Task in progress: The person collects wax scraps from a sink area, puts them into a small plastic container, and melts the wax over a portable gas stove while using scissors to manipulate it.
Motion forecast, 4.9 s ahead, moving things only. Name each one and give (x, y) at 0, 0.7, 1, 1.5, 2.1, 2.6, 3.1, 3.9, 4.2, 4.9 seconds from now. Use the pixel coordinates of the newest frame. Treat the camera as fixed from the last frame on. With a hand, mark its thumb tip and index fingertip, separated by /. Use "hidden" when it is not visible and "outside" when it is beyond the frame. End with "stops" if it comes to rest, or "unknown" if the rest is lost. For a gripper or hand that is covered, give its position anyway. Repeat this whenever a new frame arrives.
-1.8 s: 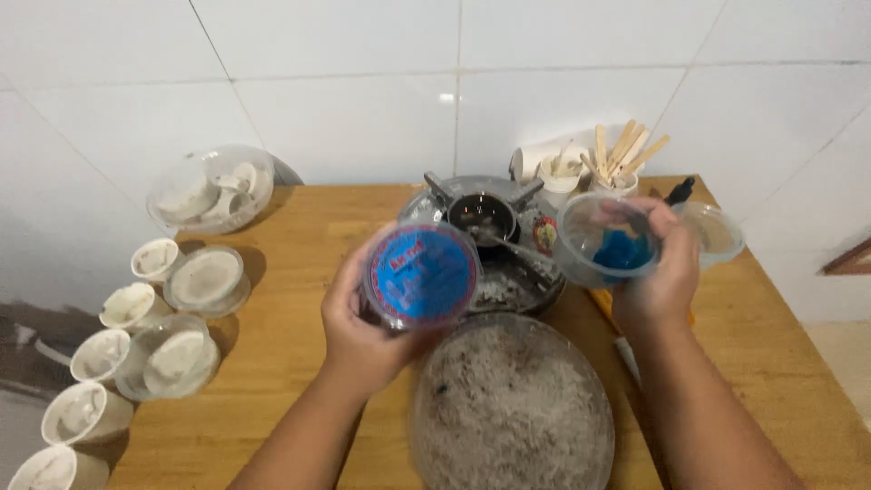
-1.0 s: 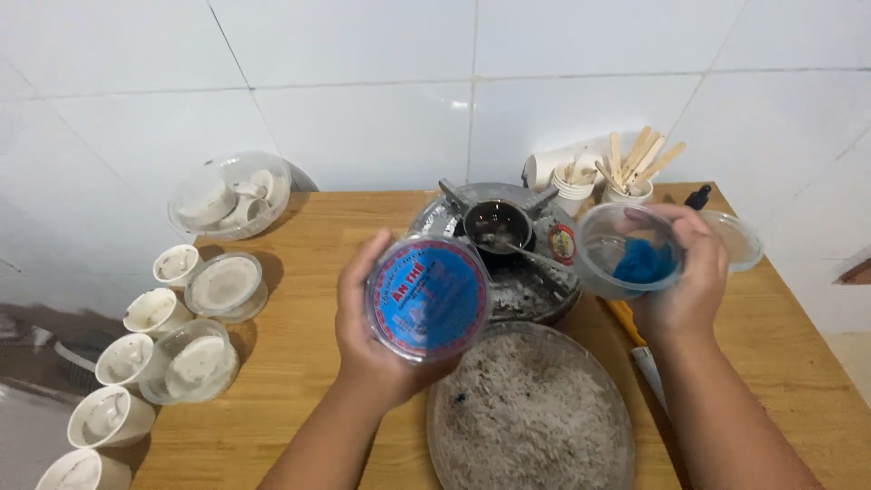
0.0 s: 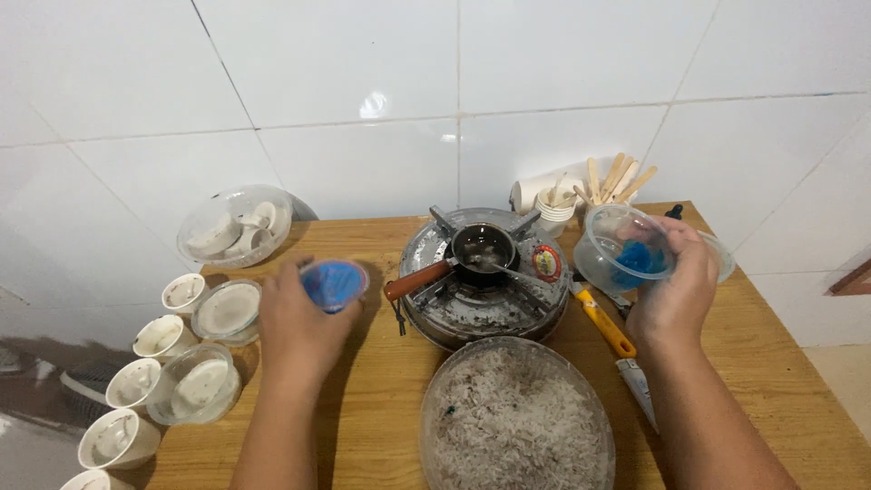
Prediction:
plastic cup full of blue gel: (333, 287) (346, 301) (351, 307) stops
blue and pink printed film lid: (333, 282) (345, 296) (351, 302) stops
clear plastic cup with blue scraps: (623, 249) (627, 251) (618, 272) (599, 318) (589, 346) stops
small black pot with wooden handle: (483, 253) (483, 253) (482, 253) (460, 225) (373, 222) (380, 223) (379, 228) (347, 228) (355, 234) (357, 243)
left hand: (359, 302)/(311, 262) (416, 277)/(401, 250) (432, 279)/(418, 281) (407, 254)/(393, 268) (330, 256)/(323, 270) (340, 258)/(330, 271) (344, 267)/(331, 276) (317, 259)/(315, 277) (323, 261)/(321, 279) (331, 273)/(326, 288)
right hand: (675, 237)/(653, 223) (660, 227)/(634, 224) (649, 245)/(631, 260) (618, 283)/(629, 304) (586, 289)/(607, 311) (538, 303)/(565, 236) (542, 308)/(554, 258) (542, 302)/(553, 264) (539, 298)/(552, 264) (604, 286)/(605, 298)

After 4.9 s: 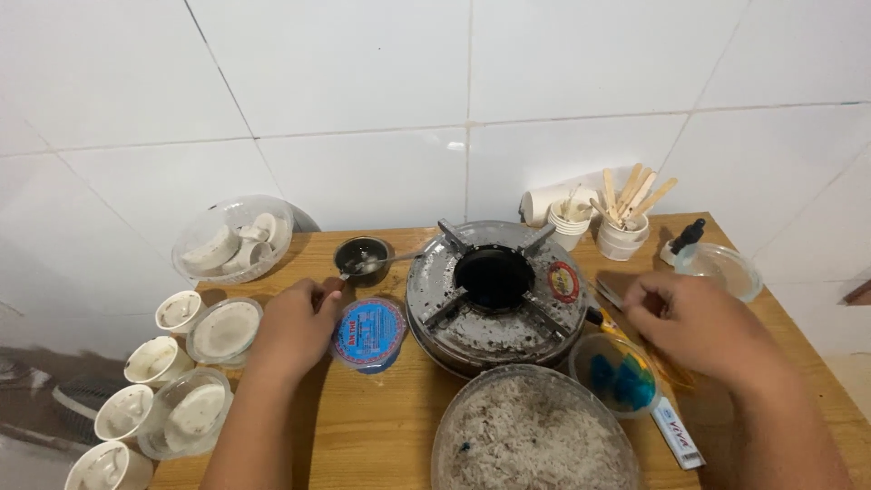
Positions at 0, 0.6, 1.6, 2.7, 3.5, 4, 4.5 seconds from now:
clear plastic cup with blue scraps: (615, 374) (615, 374) (522, 336) (454, 305) (441, 299) (453, 307) (458, 304)
orange-handled scissors: (623, 308) (623, 308) (623, 308) (649, 330) (575, 339) (553, 363) (539, 362)
left hand: (334, 292)/(329, 307) (337, 290)/(327, 293) (524, 410)/(490, 281) (462, 334)/(422, 268) (437, 323)/(413, 273) (423, 325)/(438, 289) (438, 324)/(448, 289)
right hand: (627, 310)/(628, 322) (650, 316)/(662, 328) (552, 315)/(549, 302) (671, 365)/(677, 362) (594, 378)/(596, 379) (554, 392)/(573, 397) (556, 395)/(577, 399)

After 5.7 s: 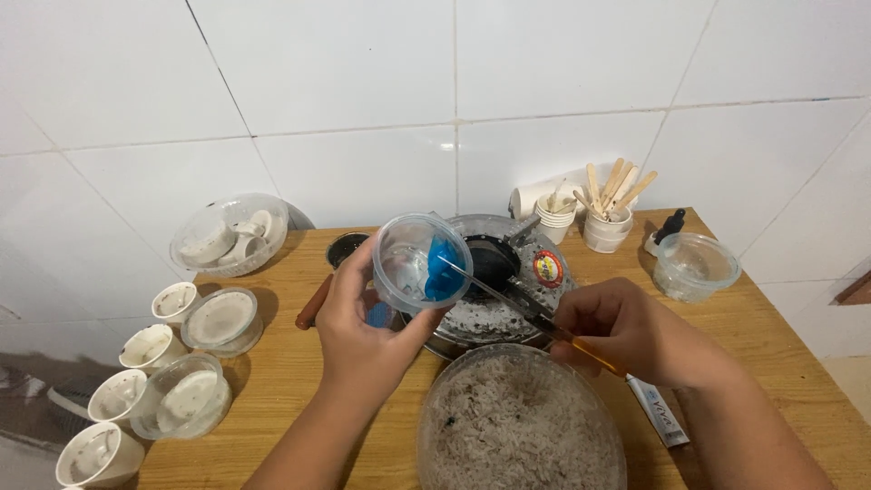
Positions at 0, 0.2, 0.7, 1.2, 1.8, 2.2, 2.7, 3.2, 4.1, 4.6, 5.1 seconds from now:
clear plastic cup with blue scraps: (422, 264) (419, 263) (357, 326) (374, 386) (399, 378) stops
orange-handled scissors: (539, 317) (539, 317) (570, 303) (566, 289) (541, 271) (528, 276) (535, 296) (422, 240) (442, 277) (469, 304) (473, 304)
left hand: (445, 303)/(385, 233) (446, 304)/(384, 235) (385, 363)/(345, 295) (389, 429)/(343, 343) (564, 395)/(535, 299) (549, 358)/(544, 322) (534, 332)/(526, 325) (373, 251)/(370, 247) (392, 311)/(395, 305) (420, 336)/(419, 332) (426, 339)/(425, 333)
right hand: (556, 350)/(576, 358) (557, 353)/(580, 355) (582, 335)/(604, 337) (577, 303)/(574, 334) (563, 297)/(537, 324) (541, 321)/(514, 330) (554, 337)/(519, 335) (613, 349)/(667, 352) (603, 237)/(585, 311) (585, 259)/(593, 315) (571, 258)/(591, 312)

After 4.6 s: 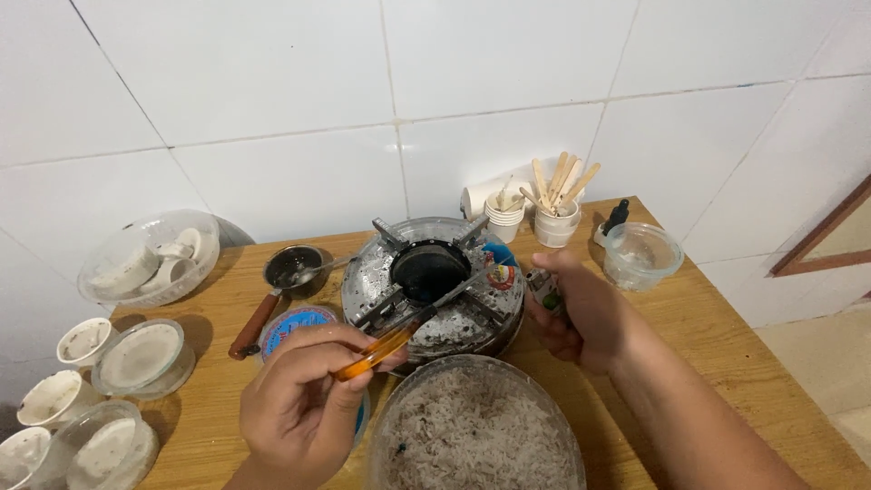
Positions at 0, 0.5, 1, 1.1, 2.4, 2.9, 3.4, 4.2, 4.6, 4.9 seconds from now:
orange-handled scissors: (411, 324) (416, 323) (388, 303) (406, 320) (421, 328) (409, 320) (362, 287) (268, 315) (244, 411) (206, 388)
green lighter: (546, 291) (543, 287) (562, 270) (543, 290) (535, 297) (560, 275) hidden hidden hidden hidden
left hand: (357, 366)/(357, 360) (364, 368)/(365, 360) (340, 349)/(342, 340) (363, 368)/(365, 362) (372, 385)/(374, 374) (361, 380)/(364, 366) (296, 316)/(293, 312) (176, 344)/(158, 335) (189, 413)/(191, 397) (155, 386)/(143, 369)
right hand: (536, 259)/(548, 318) (522, 259)/(545, 315) (557, 234)/(557, 298) (533, 258)/(545, 318) (520, 267)/(540, 323) (584, 221)/(558, 294) (590, 302)/(610, 318) (552, 256)/(572, 283) (545, 264)/(562, 291) (546, 255)/(556, 265)

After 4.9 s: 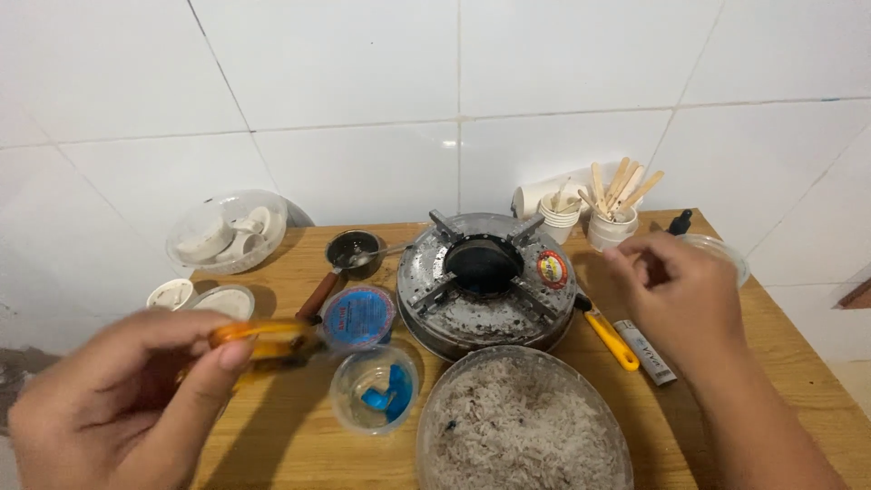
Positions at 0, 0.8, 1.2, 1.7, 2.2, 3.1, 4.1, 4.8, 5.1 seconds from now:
plastic cup full of blue gel: (358, 318) (358, 318) (359, 316) (362, 311) (363, 310) (407, 297) (430, 277) (436, 290) (444, 295)
blue and pink printed film lid: (358, 314) (358, 314) (358, 314) (361, 307) (362, 307) (398, 296) (431, 244) (451, 262) (454, 259)
orange-handled scissors: (293, 346) (639, 233) (616, 298) (600, 296) (601, 294) hidden hidden hidden hidden
left hand: (252, 338)/(243, 322) (364, 262)/(363, 217) (340, 347)/(366, 287) (379, 327)/(358, 271) (369, 307)/(359, 282) (365, 239)/(374, 242) (425, 282)/(394, 242) (458, 317)/(432, 247) (453, 320)/(439, 252)
right hand: (608, 258)/(616, 269) (637, 252)/(636, 264) (609, 308)/(630, 330) (599, 304)/(612, 330) (595, 302)/(624, 317) (553, 314)/(571, 267) (484, 267)/(475, 269) (475, 302)/(508, 317) (479, 295)/(509, 309)

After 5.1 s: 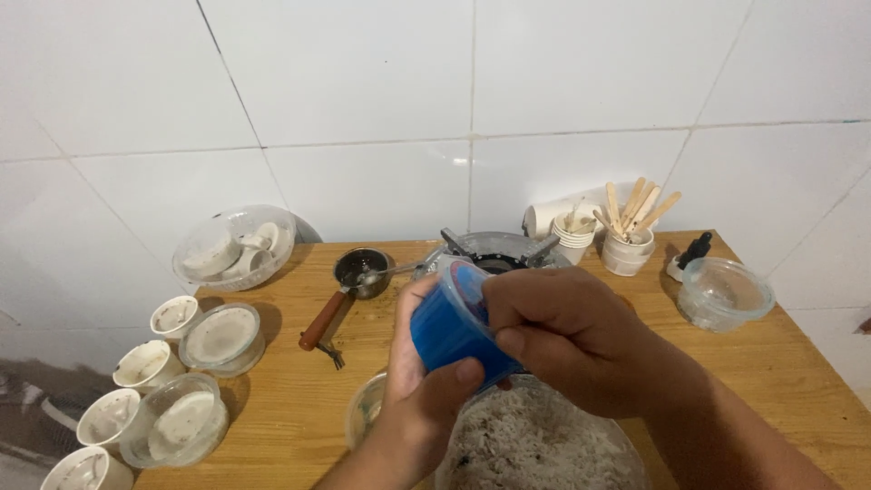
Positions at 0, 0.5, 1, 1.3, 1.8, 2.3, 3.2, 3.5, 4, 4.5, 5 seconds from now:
plastic cup full of blue gel: (460, 328) (455, 321) (452, 331) (462, 334) (420, 313) (433, 321) (378, 303) (372, 296) (376, 296) (418, 320) (406, 306)
blue and pink printed film lid: (472, 290) (471, 288) (464, 290) (484, 313) (508, 257) (538, 262) (673, 171) (580, 219) (528, 247) (511, 239) (504, 255)
left hand: (473, 358)/(453, 280) (475, 358)/(447, 270) (433, 336)/(456, 274) (407, 333)/(453, 275) (356, 298)/(431, 274) (373, 294)/(451, 274) (331, 282)/(441, 293) (324, 280)/(420, 274) (321, 280)/(428, 275) (352, 291)/(470, 260) (347, 280)/(448, 258)
right hand: (501, 332)/(533, 348) (508, 365)/(517, 336) (479, 326)/(518, 342) (513, 276)/(527, 313) (550, 205)/(556, 249) (566, 204)/(583, 250) (728, 121)/(719, 128) (618, 175)/(609, 171) (571, 223)/(547, 230) (549, 225)/(545, 213) (559, 230)/(538, 237)

